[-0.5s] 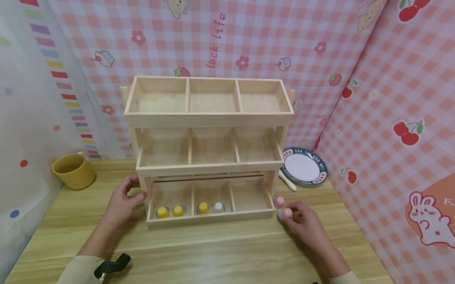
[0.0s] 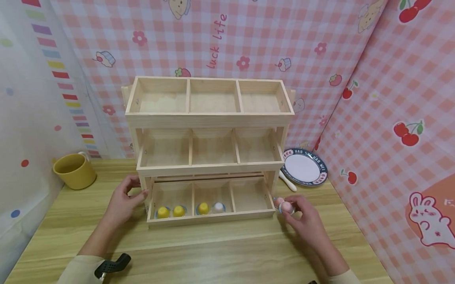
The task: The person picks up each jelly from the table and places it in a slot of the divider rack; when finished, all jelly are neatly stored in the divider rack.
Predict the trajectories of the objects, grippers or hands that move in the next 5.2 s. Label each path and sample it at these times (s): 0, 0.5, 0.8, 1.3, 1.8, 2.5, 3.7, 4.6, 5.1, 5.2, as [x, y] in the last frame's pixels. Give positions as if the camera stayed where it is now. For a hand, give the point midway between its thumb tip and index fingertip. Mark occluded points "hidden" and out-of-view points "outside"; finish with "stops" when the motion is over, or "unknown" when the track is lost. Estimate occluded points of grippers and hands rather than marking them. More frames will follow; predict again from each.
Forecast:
pink jelly cup: [287, 208] [274, 204] [263, 202] [248, 202] [242, 202] [240, 206] stops
right hand: [280, 204] [268, 201] [258, 200] [243, 201] [238, 200] [240, 198] [272, 196] [276, 201] stops

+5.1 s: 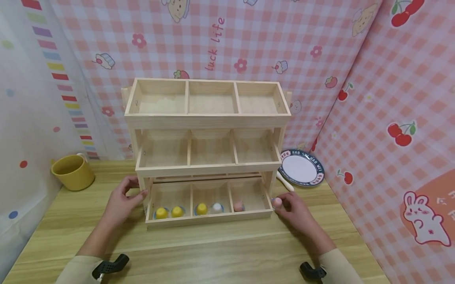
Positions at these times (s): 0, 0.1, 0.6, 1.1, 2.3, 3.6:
pink jelly cup: [277, 203] [277, 203] [279, 203] [283, 203] [275, 200] [256, 201]
right hand: [273, 201] [273, 201] [275, 200] [277, 197] [269, 197] [252, 199]

